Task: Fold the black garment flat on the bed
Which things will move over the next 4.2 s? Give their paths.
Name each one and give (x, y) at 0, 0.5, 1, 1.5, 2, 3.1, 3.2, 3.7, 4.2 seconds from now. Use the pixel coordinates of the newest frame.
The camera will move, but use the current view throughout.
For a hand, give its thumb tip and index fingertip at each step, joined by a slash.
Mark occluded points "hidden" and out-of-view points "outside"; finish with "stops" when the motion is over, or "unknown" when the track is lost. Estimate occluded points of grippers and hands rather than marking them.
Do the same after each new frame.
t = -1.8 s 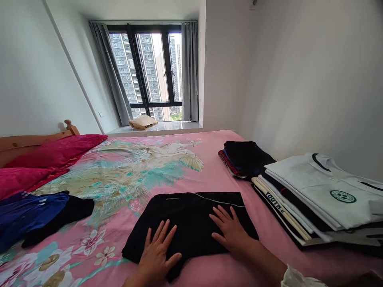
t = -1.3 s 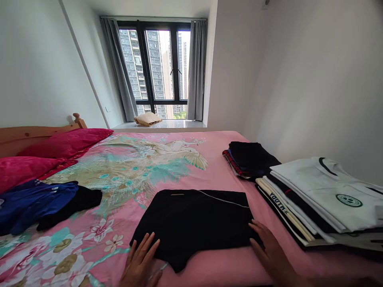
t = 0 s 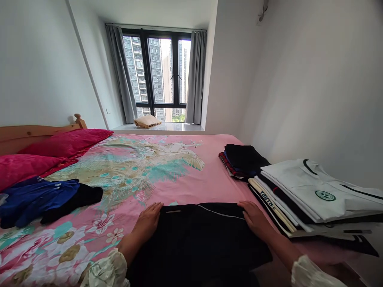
black shorts with gray stripe: (200, 242) (199, 237) (200, 239) (199, 238) (198, 238) (190, 214) (191, 217) (190, 226) (189, 233)
left hand: (158, 213)/(164, 206) (161, 206)/(161, 209) (153, 221)/(154, 224) (154, 214)/(156, 214) (158, 211)/(157, 212) (143, 247)/(147, 243) (142, 251)/(146, 247) (152, 263)/(156, 253) (157, 248)/(155, 228)
right hand: (244, 212)/(237, 205) (241, 206)/(237, 204) (243, 209)/(242, 211) (240, 210)/(240, 210) (240, 214)/(240, 212) (252, 229)/(241, 224) (254, 233)/(244, 228) (249, 241)/(240, 233) (234, 234)/(232, 218)

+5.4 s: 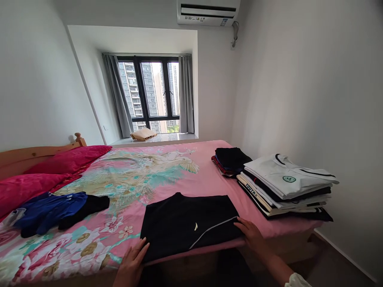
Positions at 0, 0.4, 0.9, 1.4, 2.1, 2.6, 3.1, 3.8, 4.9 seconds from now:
left hand: (138, 261)/(150, 244) (170, 232)/(179, 225) (156, 219)/(153, 211) (159, 211)/(155, 204) (160, 220)/(157, 211) (158, 217)/(159, 209) (160, 215)/(154, 208) (160, 215)/(154, 207) (210, 211)/(210, 202)
right hand: (247, 235)/(234, 223) (222, 214)/(215, 210) (220, 218)/(216, 209) (220, 217)/(215, 208) (220, 217)/(215, 208) (183, 209)/(180, 206) (175, 201)/(179, 193) (205, 204)/(207, 194) (217, 211)/(219, 199)

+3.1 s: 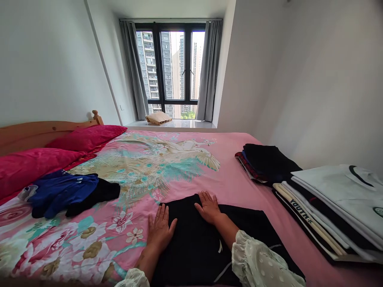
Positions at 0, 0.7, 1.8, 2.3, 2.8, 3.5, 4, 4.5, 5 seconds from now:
left hand: (174, 218)/(167, 207) (174, 217)/(167, 205) (244, 230)/(241, 215) (163, 205)/(159, 197) (161, 219)/(160, 213) (161, 219)/(160, 213) (159, 218)/(158, 212) (183, 235)/(181, 219) (189, 248)/(189, 228)
right hand: (194, 204)/(197, 193) (235, 217)/(235, 203) (250, 228)/(251, 211) (250, 229)/(251, 212) (253, 229)/(255, 213) unknown

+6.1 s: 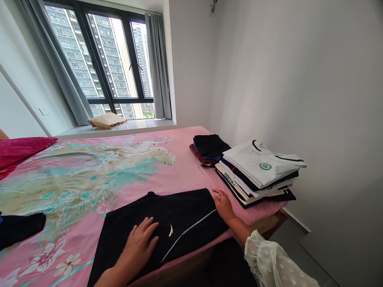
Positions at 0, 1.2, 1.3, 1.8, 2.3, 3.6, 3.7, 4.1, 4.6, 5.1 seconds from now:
left hand: (155, 236)/(158, 225) (161, 245)/(162, 226) (163, 248)/(161, 226) (161, 258)/(156, 230) (151, 218)/(147, 206) (125, 261)/(121, 242) (110, 267)/(106, 250) (97, 275)/(95, 258) unknown
right hand: (216, 195)/(212, 190) (182, 209)/(182, 199) (172, 216)/(169, 205) (176, 208)/(179, 195) (194, 217)/(193, 203) (194, 217)/(193, 204) (194, 217)/(194, 204) (189, 218)/(189, 206) (160, 258)/(160, 237) (208, 230)/(207, 215)

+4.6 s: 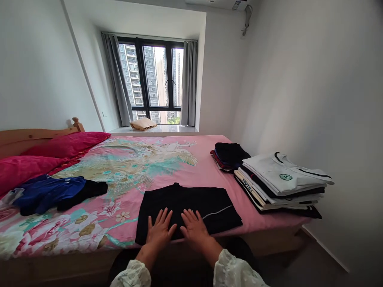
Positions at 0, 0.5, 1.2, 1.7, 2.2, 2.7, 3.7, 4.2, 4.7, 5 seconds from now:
right hand: (184, 226)/(184, 213) (224, 219)/(224, 208) (218, 215)/(218, 202) (208, 204)/(208, 196) (209, 198)/(211, 190) (193, 195)/(193, 188) (193, 203)/(192, 194) (228, 209)/(229, 198) (243, 230)/(233, 218) (242, 225)/(234, 214)

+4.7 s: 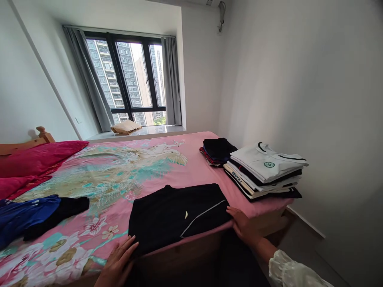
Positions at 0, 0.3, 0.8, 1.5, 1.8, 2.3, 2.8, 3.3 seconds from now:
black shorts with gray stripe: (178, 214) (178, 214) (180, 214) (180, 223) (180, 218) (177, 212) stops
left hand: (131, 259)/(139, 244) (130, 257)/(139, 242) (125, 252)/(130, 242) (133, 206)/(134, 207) (137, 200)/(137, 203) (149, 209)/(150, 209) (154, 232)/(152, 216) (166, 209)/(167, 200)
right hand: (237, 223)/(227, 214) (236, 218)/(227, 209) (236, 213)/(231, 206) (219, 183)/(218, 185) (216, 180)/(216, 182) (194, 188)/(191, 188) (194, 193)/(195, 186) (184, 200)/(181, 194)

